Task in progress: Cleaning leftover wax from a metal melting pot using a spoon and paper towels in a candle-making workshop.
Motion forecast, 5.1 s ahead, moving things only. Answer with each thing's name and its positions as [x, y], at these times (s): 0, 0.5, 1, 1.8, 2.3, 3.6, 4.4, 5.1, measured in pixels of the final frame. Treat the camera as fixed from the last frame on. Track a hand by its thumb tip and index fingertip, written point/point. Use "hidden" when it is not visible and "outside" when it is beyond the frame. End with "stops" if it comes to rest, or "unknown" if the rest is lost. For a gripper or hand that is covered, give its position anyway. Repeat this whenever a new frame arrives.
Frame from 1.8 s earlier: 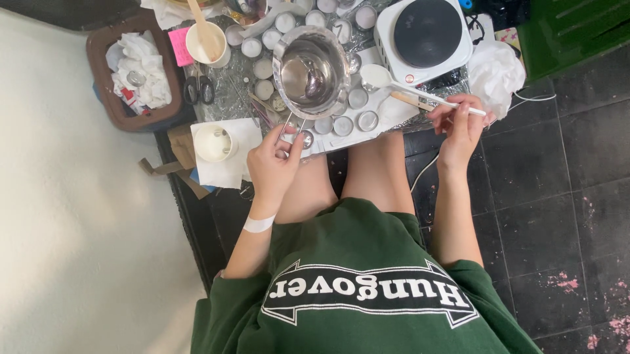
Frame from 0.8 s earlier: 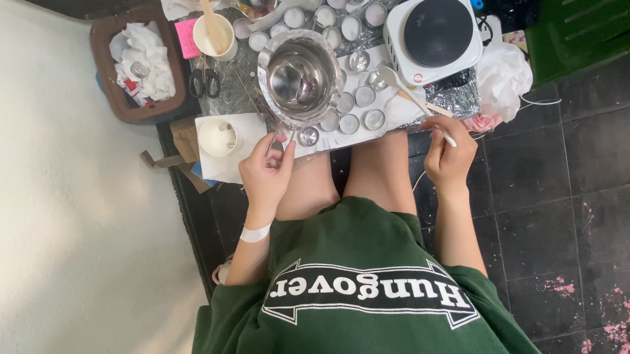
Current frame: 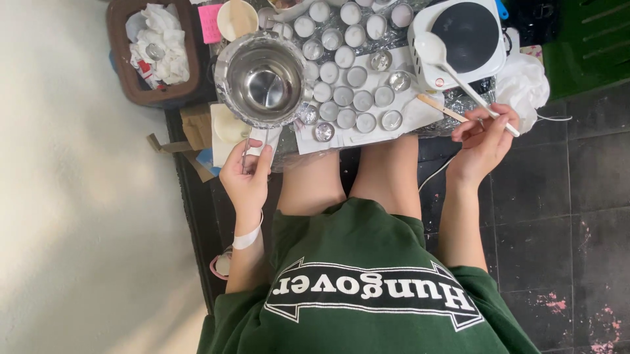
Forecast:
steel melting pot: [263, 80] [241, 84] [249, 80] [308, 90] [310, 90] [319, 88] [318, 88] [324, 92]
long white plastic spoon: [463, 85] [401, 87] [459, 90] [371, 113] [365, 108] [452, 104] [452, 103] [395, 117]
left hand: [269, 149]/[261, 144] [254, 152]/[244, 147] [255, 149]/[245, 146] [294, 153]/[286, 152] [294, 154]/[287, 150] [301, 151]/[293, 146] [300, 151]/[292, 147] [304, 153]/[296, 149]
right hand: [507, 117]/[493, 108] [453, 105]/[439, 103] [507, 118]/[490, 113] [403, 115]/[394, 118] [406, 101]/[394, 107] [489, 120]/[476, 116] [484, 125]/[474, 120] [432, 129]/[423, 128]

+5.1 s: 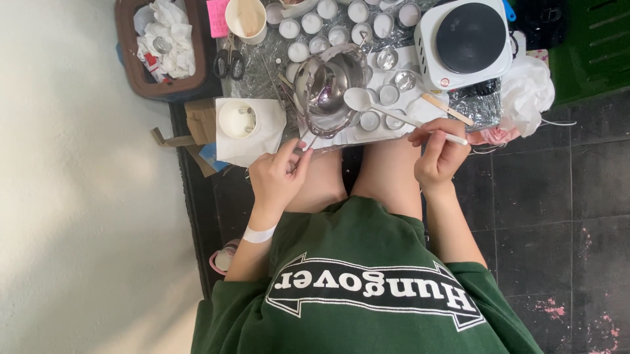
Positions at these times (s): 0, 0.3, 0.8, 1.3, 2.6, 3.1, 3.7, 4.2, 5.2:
steel melting pot: [331, 88] [333, 88] [332, 89] [334, 88] [310, 83] [305, 73] [306, 70] [306, 68] [315, 69]
long white plastic spoon: [402, 116] [386, 113] [383, 112] [397, 107] [438, 87] [401, 112] [383, 111] [380, 108] [377, 106]
left hand: [309, 150]/[302, 146] [311, 150]/[303, 145] [309, 150]/[301, 144] [312, 149]/[305, 144] [296, 148]/[286, 143] [290, 143]/[283, 138] [290, 139]/[282, 132] stops
right hand: [439, 129]/[430, 127] [420, 121]/[409, 122] [424, 114]/[411, 117] [449, 114]/[433, 113] [486, 104]/[471, 99] [449, 118]/[435, 117] [425, 117]/[411, 116] [422, 115]/[408, 112] [417, 111]/[405, 110]

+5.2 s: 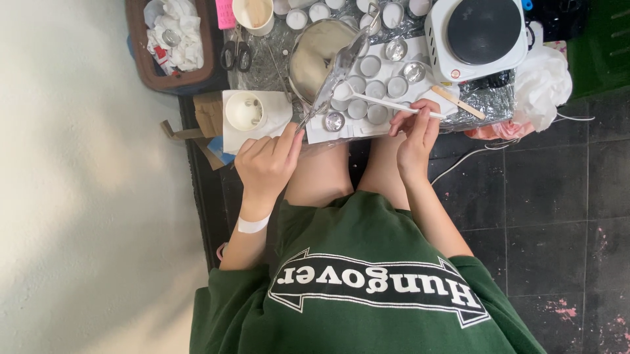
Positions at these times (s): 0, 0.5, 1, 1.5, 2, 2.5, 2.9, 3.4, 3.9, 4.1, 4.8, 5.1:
steel melting pot: [325, 63] [329, 64] [329, 62] [307, 54] [276, 55] [256, 58] [255, 61] [263, 66] [261, 67] [262, 68] [266, 65] [271, 64]
long white plastic spoon: [386, 103] [386, 103] [388, 103] [392, 104] [415, 89] [416, 95] [388, 104] [366, 88] [361, 88] [360, 87] [441, 76] [434, 80]
left hand: [299, 130]/[292, 126] [300, 130]/[295, 124] [299, 130]/[294, 124] [291, 127]/[282, 121] [274, 127]/[266, 120] [262, 132]/[254, 123] [262, 133]/[253, 124] [267, 137]/[259, 130] [267, 139]/[256, 132] [267, 140]/[257, 132] [269, 139]/[260, 131] [272, 138]/[264, 130]
right hand: [426, 109]/[414, 107] [427, 108]/[414, 107] [428, 108]/[415, 107] [436, 112]/[422, 109] [467, 104]/[453, 100] [465, 108]/[451, 103] [435, 111]/[422, 108] [404, 94]/[394, 93] [395, 94]/[385, 93] [391, 96]/[383, 93] [483, 95]/[470, 89] [451, 105]/[444, 101]

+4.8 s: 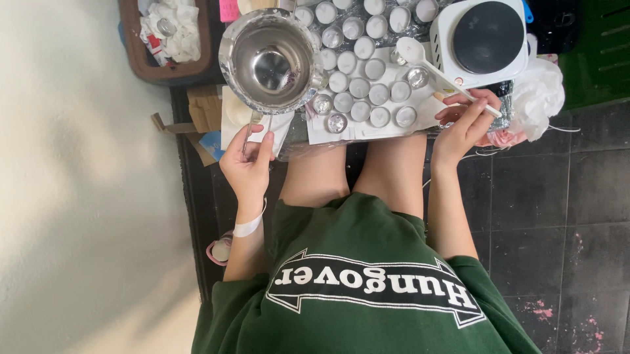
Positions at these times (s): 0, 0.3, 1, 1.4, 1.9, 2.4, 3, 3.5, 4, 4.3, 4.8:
steel melting pot: [271, 61] [276, 60] [268, 63] [222, 55] [222, 66] [235, 64] [268, 64] [277, 64] [279, 71] [297, 69] [312, 68]
long white plastic spoon: [445, 80] [439, 83] [442, 89] [452, 89] [438, 89] [466, 118] [478, 126] [520, 108] outside [505, 6] [503, 7]
left hand: [271, 136]/[263, 128] [275, 135]/[266, 126] [270, 138]/[261, 129] [217, 133]/[224, 130] [220, 139]/[226, 135] [228, 136]/[234, 133] [253, 133]/[259, 127] [261, 134]/[266, 129] [266, 140]/[269, 135] [285, 143]/[282, 134] [298, 145]/[288, 135]
right hand: [485, 100]/[473, 93] [454, 109]/[447, 104] [474, 110]/[466, 105] [488, 112]/[478, 105] [454, 118]/[450, 111] [506, 142]/[491, 135] [522, 139]/[505, 138] [569, 120]/[553, 120] outside outside/[545, 0] outside/[554, 5]

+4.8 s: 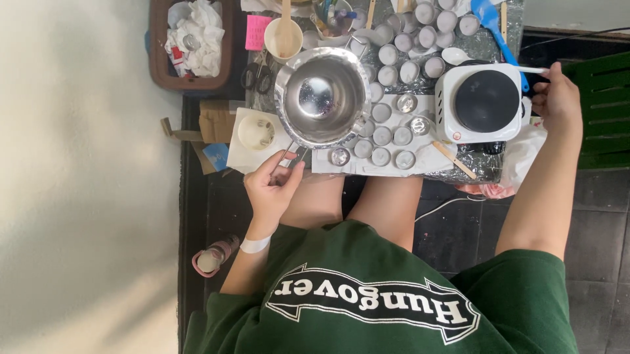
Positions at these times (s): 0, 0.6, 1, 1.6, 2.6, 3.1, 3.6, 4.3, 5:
steel melting pot: [322, 97] [314, 102] [306, 102] [310, 107] [221, 107] [206, 103] [237, 100] [265, 99] [264, 102]
long white plastic spoon: [494, 66] [486, 57] [488, 63] [488, 63] [488, 63] [488, 63] [488, 63] [488, 63] [477, 64]
left hand: [300, 165]/[293, 154] [292, 166]/[283, 156] [287, 166]/[277, 156] [288, 167]/[279, 158] [222, 175]/[210, 170] [212, 172]/[201, 168] [231, 168]/[222, 165] [253, 165]/[243, 158] [253, 168]/[244, 161]
right hand: [555, 62]/[539, 69] [531, 68]/[519, 68] [521, 74]/[520, 68] [549, 88]/[547, 84] [525, 164]/[551, 152] [517, 168]/[546, 157] [534, 161]/[554, 155] [541, 90]/[543, 84] [525, 60]/[523, 60]

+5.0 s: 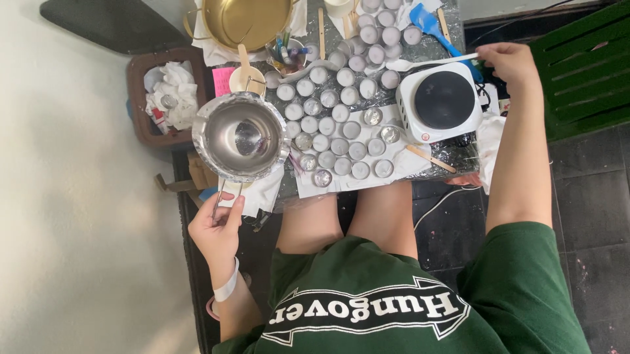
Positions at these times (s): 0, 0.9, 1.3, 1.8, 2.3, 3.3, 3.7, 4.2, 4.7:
steel melting pot: [240, 137] [242, 134] [243, 137] [243, 136] [246, 138] [162, 146] [101, 144] [75, 132] [73, 132]
long white plastic spoon: [436, 62] [445, 56] [440, 47] [427, 52] stops
blue silicone spatula: [442, 38] [455, 30] [450, 18] [455, 20] [455, 13] [189, 121] [85, 145] [73, 142] [82, 134]
left hand: [241, 200]/[232, 196] [242, 198]/[232, 193] [242, 200]/[233, 195] [243, 200]/[233, 195] [244, 201]/[235, 195] [174, 207]/[162, 208] [119, 198]/[108, 200] [98, 176]/[90, 178] [92, 173]/[83, 173]
right hand: [481, 49]/[479, 49] [502, 40]/[493, 30] [475, 31]/[485, 19] [485, 37]/[483, 23] [477, 18]/[489, 14] [265, 92]/[254, 82] [117, 118]/[113, 115] [97, 118]/[96, 118] [104, 114]/[108, 112]

